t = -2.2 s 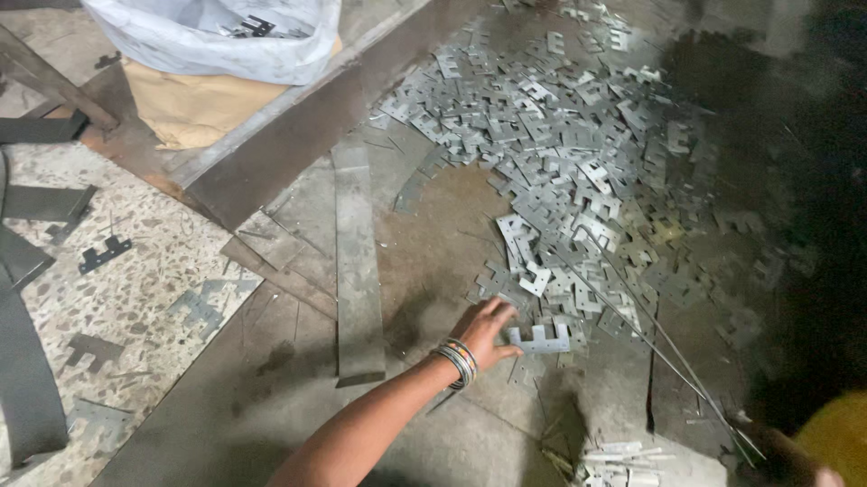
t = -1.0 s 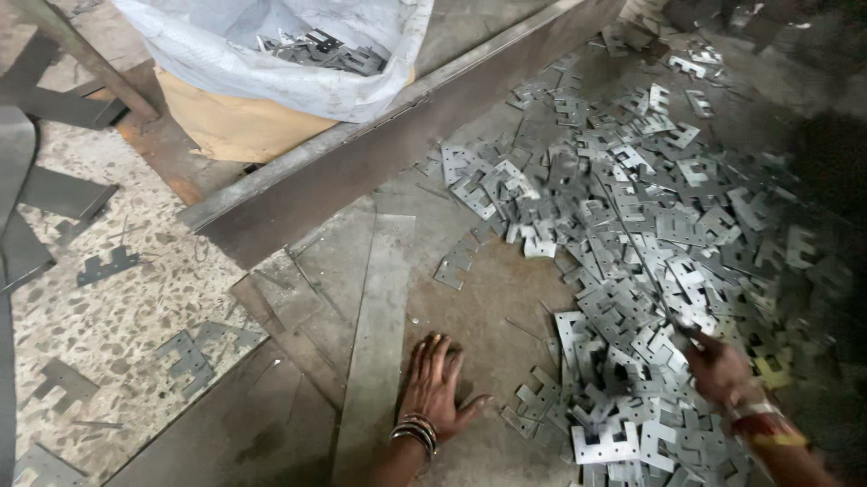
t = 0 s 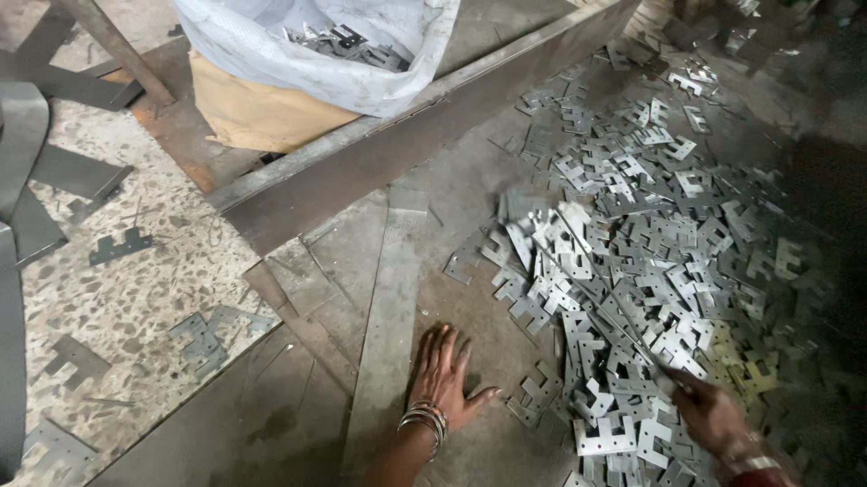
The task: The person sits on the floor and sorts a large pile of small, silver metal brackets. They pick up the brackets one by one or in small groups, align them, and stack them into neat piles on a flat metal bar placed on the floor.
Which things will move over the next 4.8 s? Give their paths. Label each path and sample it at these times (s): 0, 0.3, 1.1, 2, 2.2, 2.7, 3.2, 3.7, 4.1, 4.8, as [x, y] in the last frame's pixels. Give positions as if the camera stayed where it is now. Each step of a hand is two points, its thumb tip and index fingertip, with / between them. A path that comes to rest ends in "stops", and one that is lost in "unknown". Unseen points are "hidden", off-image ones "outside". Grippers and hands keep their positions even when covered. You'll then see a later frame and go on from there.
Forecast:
long metal tongs: [620, 325] [684, 398] [595, 298] [565, 144] [624, 187] [658, 394] [571, 149] [637, 324] [596, 249] [654, 428]
pile of silver brackets: [637, 271] [651, 301] [641, 295] [634, 261] [633, 289] [646, 320] [636, 291] [635, 300] [638, 299] [677, 350]
left hand: [492, 389]/[461, 336] [496, 389]/[464, 330] [496, 391]/[465, 332] [490, 395]/[461, 340] [488, 398]/[459, 344] [492, 385]/[463, 328] [497, 391]/[463, 341] [493, 387]/[463, 329] [496, 395]/[468, 335] outside/[383, 443]
right hand: [666, 388]/[658, 367] [691, 467]/[687, 445] [636, 363]/[637, 343] [578, 185]/[580, 180] [649, 245]/[650, 238] [677, 404]/[681, 395] [575, 197]/[587, 189] [667, 389]/[669, 372] [610, 314]/[619, 300] outside

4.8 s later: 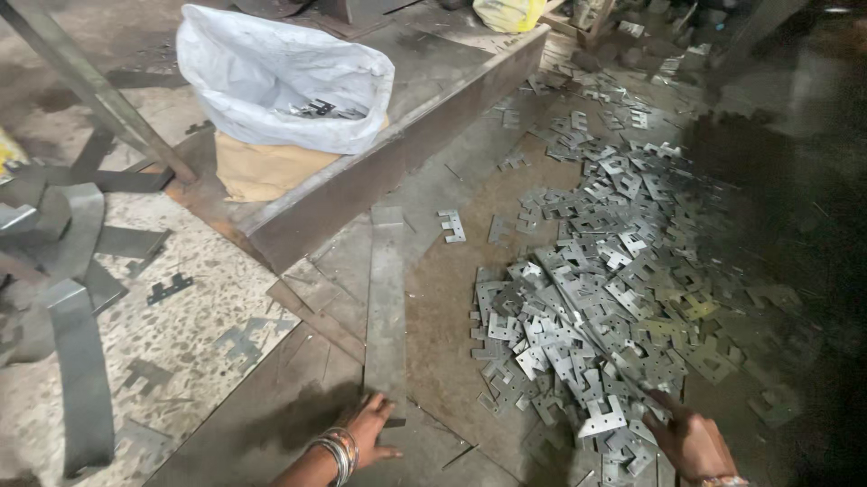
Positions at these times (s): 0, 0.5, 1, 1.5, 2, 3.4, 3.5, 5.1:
long metal tongs: [599, 344] [550, 307] [604, 485] [599, 324] [604, 428] [755, 460] stops
flat metal bar: [386, 314] [376, 318] [394, 326] [402, 340] stops
pile of silver brackets: [596, 277] [589, 279] [595, 317] [613, 314] [612, 324] stops
left hand: [400, 451]/[390, 402] [371, 439]/[381, 432] [373, 444]/[382, 439] outside/[487, 425] outside [591, 384]/[574, 345] [592, 383]/[580, 347] [526, 426]/[508, 413]
right hand: [641, 410]/[644, 389] [563, 356]/[571, 342] outside [629, 396]/[638, 375] outside [634, 367]/[629, 353] [636, 373]/[630, 356] unknown

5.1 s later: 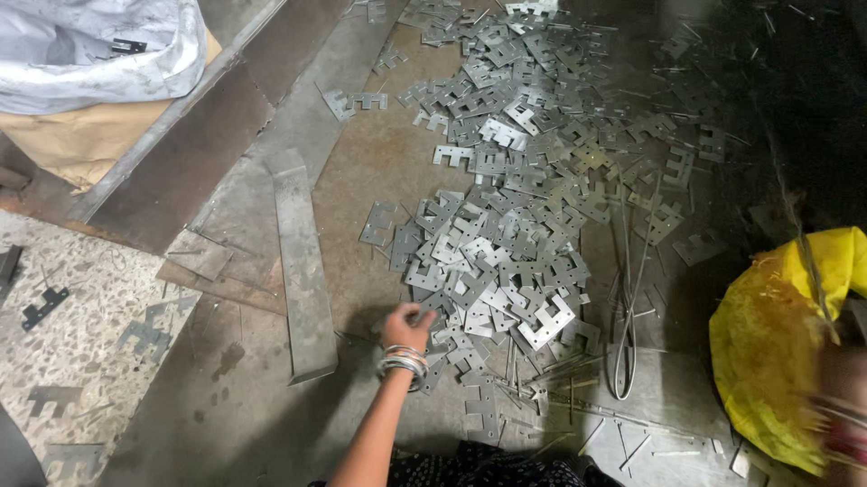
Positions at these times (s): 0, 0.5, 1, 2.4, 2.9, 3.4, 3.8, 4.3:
stack of silver brackets: hidden hidden [437, 318] [464, 333] [484, 348] [487, 351] [479, 339] [478, 342]
left hand: [434, 314]/[418, 307] [439, 335]/[424, 298] [437, 336]/[420, 303] [441, 299]/[474, 313] [491, 334]/[474, 324] [487, 331]/[479, 325] [469, 311]/[488, 319] [470, 331]/[454, 324]

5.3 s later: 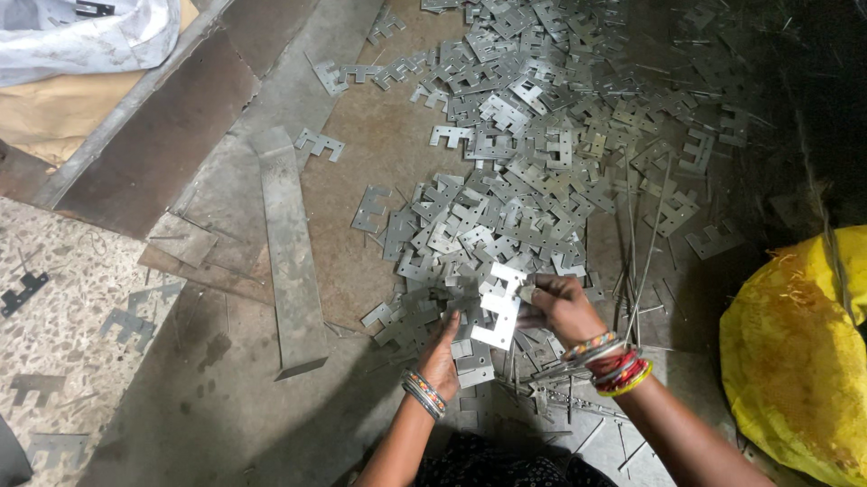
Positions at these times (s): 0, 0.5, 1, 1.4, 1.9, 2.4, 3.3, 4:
stack of silver brackets: [471, 352] [457, 356] [467, 352] [470, 354] [423, 367] [414, 366] [458, 357] [442, 357]
silver E-shaped bracket: hidden hidden [526, 291] [505, 321] hidden hidden hidden hidden
left hand: [454, 312]/[474, 314] [449, 325]/[471, 328] [454, 324]/[475, 329] [458, 328]/[474, 334] [409, 341]/[429, 339] [404, 347]/[424, 344] [450, 338]/[459, 328] [434, 340]/[439, 329]
right hand: [531, 292]/[518, 284] [576, 298]/[551, 268] [555, 306]/[547, 290] [534, 321]/[523, 305] [488, 267]/[478, 254] [527, 235]/[526, 225] unknown

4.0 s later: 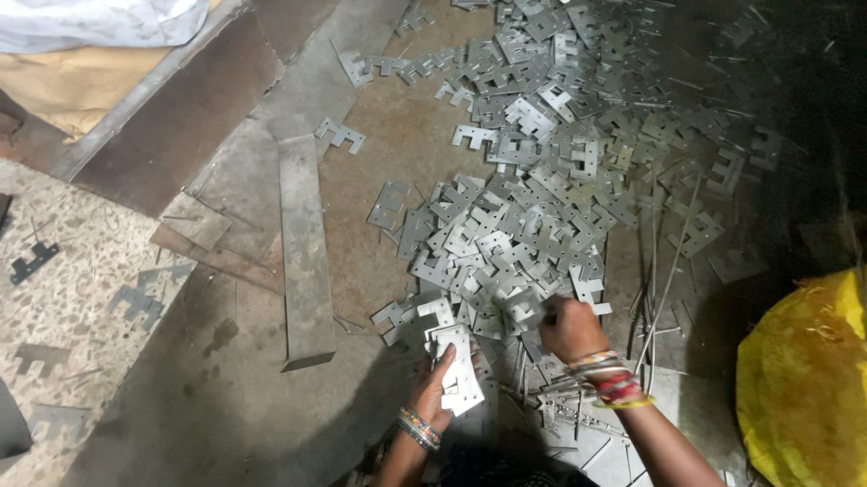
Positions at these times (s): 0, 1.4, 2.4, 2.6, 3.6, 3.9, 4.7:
stack of silver brackets: [457, 368] [416, 382] [429, 376] [426, 381] [432, 386] [424, 382] [432, 390]
left hand: [449, 350]/[455, 339] [398, 357]/[418, 352] [404, 352]/[418, 347] [409, 354]/[426, 350] [413, 357]/[433, 354] [371, 352]/[435, 350] [388, 351]/[430, 364]
right hand: [542, 321]/[540, 308] [427, 290]/[424, 271] [499, 333]/[493, 314] [500, 323]/[518, 307] [478, 340]/[490, 324] [488, 325]/[510, 301] [467, 351]/[465, 348]

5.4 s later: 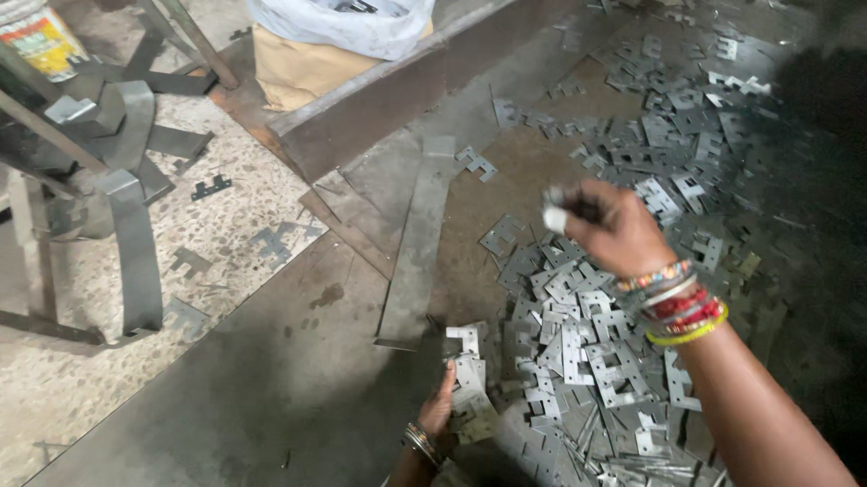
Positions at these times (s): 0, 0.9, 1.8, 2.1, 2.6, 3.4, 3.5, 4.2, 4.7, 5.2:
stack of silver brackets: [470, 402] [530, 400] [542, 403] [542, 411] [549, 399] [544, 409] [544, 409] [539, 411] [542, 404] [545, 404]
silver E-shaped bracket: hidden hidden hidden hidden hidden hidden hidden hidden [645, 326] [632, 362]
left hand: [450, 360]/[472, 367] [510, 356]/[546, 382] [531, 364]/[552, 381] [533, 371]/[554, 389] [528, 357]/[560, 384] [542, 370]/[533, 379] [544, 371]/[542, 377] [536, 379]/[537, 385] [541, 392]/[543, 389] [540, 391]/[542, 393]
right hand: [566, 223]/[561, 199] [647, 396]/[622, 363] [670, 401]/[651, 377] [646, 374]/[660, 358] [646, 398]/[636, 370] [648, 400]/[634, 375] [638, 396]/[632, 380] [679, 396]/[679, 396] [663, 326]/[660, 304] [652, 379]/[649, 363]

